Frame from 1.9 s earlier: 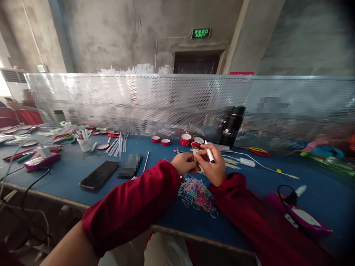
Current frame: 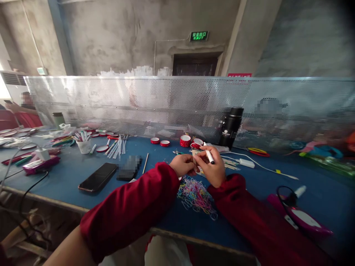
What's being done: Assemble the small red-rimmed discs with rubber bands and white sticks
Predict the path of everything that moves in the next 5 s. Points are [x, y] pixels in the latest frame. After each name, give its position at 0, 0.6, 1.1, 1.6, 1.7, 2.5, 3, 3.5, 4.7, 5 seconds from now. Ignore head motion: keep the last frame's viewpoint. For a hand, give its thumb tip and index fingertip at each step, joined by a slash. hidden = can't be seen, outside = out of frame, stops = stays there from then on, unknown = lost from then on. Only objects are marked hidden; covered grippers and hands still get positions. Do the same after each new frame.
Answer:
small wooden stick: [194, 158] [194, 158] [191, 159] [190, 158] [190, 158] [190, 158] [190, 159] [191, 157] [186, 153] [185, 152]
left hand: [194, 167]/[197, 167] [198, 163]/[197, 167] [194, 161]/[195, 162] [194, 161]/[194, 163] [194, 161]/[194, 163] [193, 162]/[193, 164] [194, 162]/[193, 164] [192, 162]/[193, 165] [188, 157]/[190, 160] [187, 155]/[189, 157]
right hand: [194, 156]/[200, 149] [194, 156]/[201, 149] [215, 149]/[205, 144] [203, 153]/[203, 156] [203, 153]/[203, 156] [205, 153]/[204, 157] [205, 153]/[204, 156] [204, 152]/[204, 156] [207, 150]/[205, 149] [209, 149]/[205, 148]

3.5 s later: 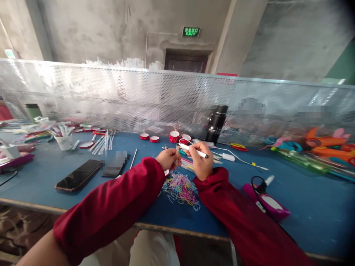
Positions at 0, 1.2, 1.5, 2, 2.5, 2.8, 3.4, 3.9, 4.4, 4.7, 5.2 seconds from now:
white marker with black end: [193, 150] [199, 147] [200, 147] [203, 143] [217, 137] [216, 144] [187, 175] [137, 196] [157, 193] [210, 142] [183, 150]
small wooden stick: [177, 151] [173, 147] [172, 146] [165, 140] [163, 140] [159, 135] [134, 108] [123, 109] [137, 127] [151, 130] [154, 134]
white paper sheet: hidden hidden hidden hidden hidden hidden [121, 204] [120, 200] [129, 213] stops
left hand: [179, 156]/[179, 158] [175, 151]/[177, 154] [174, 149]/[176, 151] [168, 142]/[171, 145] [168, 140]/[169, 144] [163, 135]/[165, 139] [137, 105]/[142, 106] [127, 108]/[129, 109] [141, 125]/[143, 126] [153, 132]/[155, 134] [158, 135]/[160, 139]
right hand: [190, 146]/[189, 150] [193, 143]/[191, 143] [194, 143]/[191, 142] [197, 139]/[197, 139] [210, 131]/[207, 132] [202, 144]/[204, 141] [170, 185]/[175, 175] [124, 218]/[131, 197] [139, 209]/[147, 193] [203, 150]/[198, 147] [184, 156]/[178, 151]

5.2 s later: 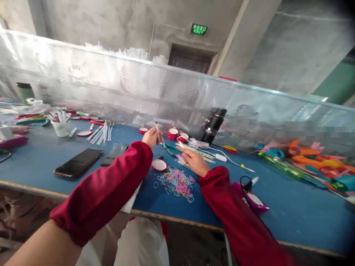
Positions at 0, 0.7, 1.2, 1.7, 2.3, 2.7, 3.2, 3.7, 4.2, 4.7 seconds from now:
white marker with black end: [183, 147] [190, 150] [191, 160] [191, 161] [188, 163] stops
small wooden stick: [157, 129] [160, 132] [161, 133] [164, 136] [167, 144] [168, 144] [167, 144] [167, 143] [169, 140] [172, 145]
pink marker: [182, 159] [182, 159] [182, 159] [182, 159] [182, 159] [182, 159] [194, 160] [199, 141] [196, 139] [193, 145]
left hand: [160, 130]/[162, 134] [161, 134]/[163, 137] [162, 136]/[164, 139] [164, 139]/[167, 142] [172, 147]/[170, 149] [171, 147]/[170, 149] [170, 146]/[170, 149] [171, 146]/[171, 148] [171, 145]/[174, 147] [180, 151]/[175, 155]
right hand: [184, 153]/[178, 147] [189, 153]/[189, 156] [188, 159]/[191, 158] [188, 162]/[192, 164] [189, 160]/[191, 164] [192, 160]/[190, 161] [194, 159]/[194, 158] [198, 147]/[198, 145] [185, 142]/[183, 143] [182, 146]/[180, 147]

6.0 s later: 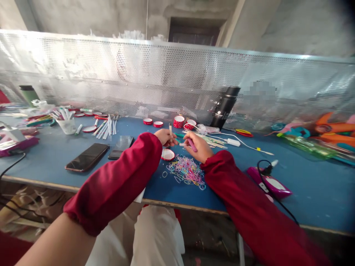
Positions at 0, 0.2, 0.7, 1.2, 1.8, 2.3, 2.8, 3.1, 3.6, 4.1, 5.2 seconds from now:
small wooden stick: [171, 131] [174, 130] [179, 135] [177, 133] [181, 133] [180, 130] [181, 132] [182, 134] stops
pink marker: [192, 144] [195, 140] [206, 139] [209, 136] [202, 136] [198, 128] [200, 132] [200, 133] [201, 136] stops
left hand: [175, 137]/[178, 137] [176, 136]/[179, 139] [183, 139]/[185, 143] [183, 139]/[184, 142] [187, 139]/[187, 141] [185, 135]/[187, 136] [187, 137]/[188, 139] stops
right hand: [184, 146]/[184, 139] [186, 141]/[188, 134] [196, 132]/[193, 128] [197, 132]/[194, 129] [194, 135]/[193, 133] [206, 128]/[194, 125] [198, 131]/[193, 128] [199, 130]/[196, 129] [195, 134]/[196, 132] [193, 136]/[193, 135] [193, 136]/[193, 135]

